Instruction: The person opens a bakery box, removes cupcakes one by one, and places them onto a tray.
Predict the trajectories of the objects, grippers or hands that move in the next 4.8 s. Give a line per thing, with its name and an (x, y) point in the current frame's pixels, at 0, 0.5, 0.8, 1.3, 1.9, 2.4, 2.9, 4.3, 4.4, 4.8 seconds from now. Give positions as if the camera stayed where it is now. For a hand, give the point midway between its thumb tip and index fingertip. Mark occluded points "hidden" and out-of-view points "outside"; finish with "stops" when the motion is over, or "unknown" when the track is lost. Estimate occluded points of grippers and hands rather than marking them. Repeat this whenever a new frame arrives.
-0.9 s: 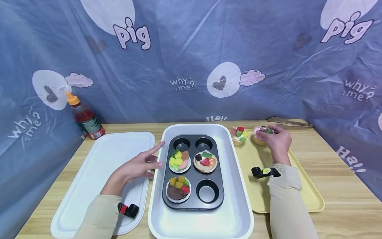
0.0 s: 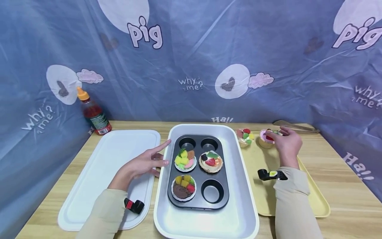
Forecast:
right hand: (279, 129) (281, 120) (274, 113) (246, 109) (196, 128) (185, 141) (184, 148) (184, 155) stops

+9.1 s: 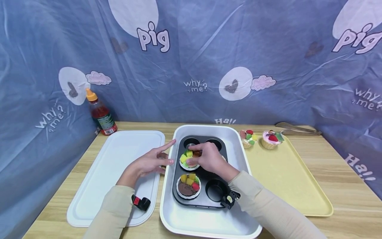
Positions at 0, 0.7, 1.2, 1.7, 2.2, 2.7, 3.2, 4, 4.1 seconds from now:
chocolate cupcake with pineapple topping: (190, 160) (190, 158) (192, 153) (200, 150) (205, 147) (219, 139) (237, 141) (259, 142) (258, 142)
right hand: (190, 156) (190, 155) (193, 150) (201, 144) (207, 141) (222, 133) (240, 133) (264, 135) (263, 136)

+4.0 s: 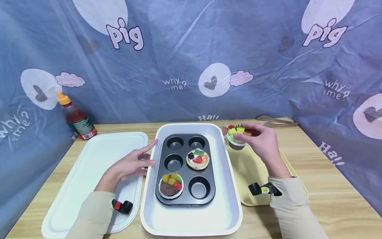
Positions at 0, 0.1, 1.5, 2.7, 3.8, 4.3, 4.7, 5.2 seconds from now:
chocolate cupcake with pineapple topping: (238, 137) (237, 138) (236, 149) stops
right hand: (243, 130) (242, 132) (238, 144) (238, 140) (213, 136) (212, 134) (207, 137) (199, 146)

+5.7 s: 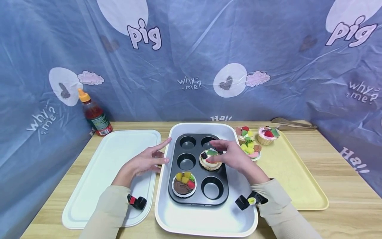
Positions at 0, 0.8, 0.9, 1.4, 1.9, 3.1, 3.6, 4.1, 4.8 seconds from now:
cream cupcake with blackberry and strawberry: (211, 159) (211, 159) (211, 159) (211, 159) (210, 160) (212, 160) (212, 160) (212, 158) (225, 147)
right hand: (212, 152) (213, 158) (213, 158) (212, 158) (212, 158) (215, 161) (215, 160) (215, 158) (228, 145)

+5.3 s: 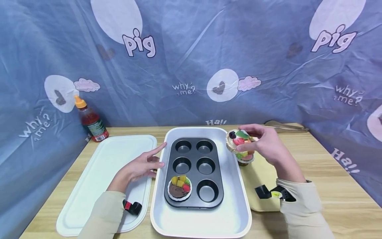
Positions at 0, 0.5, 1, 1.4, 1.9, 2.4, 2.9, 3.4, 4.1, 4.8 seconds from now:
cream cupcake with blackberry and strawberry: (239, 141) (255, 139) (268, 138) (271, 142) (271, 147) (270, 151) (269, 155) (269, 155) (268, 156) hidden
right hand: (242, 138) (259, 137) (273, 137) (277, 140) (277, 145) unknown

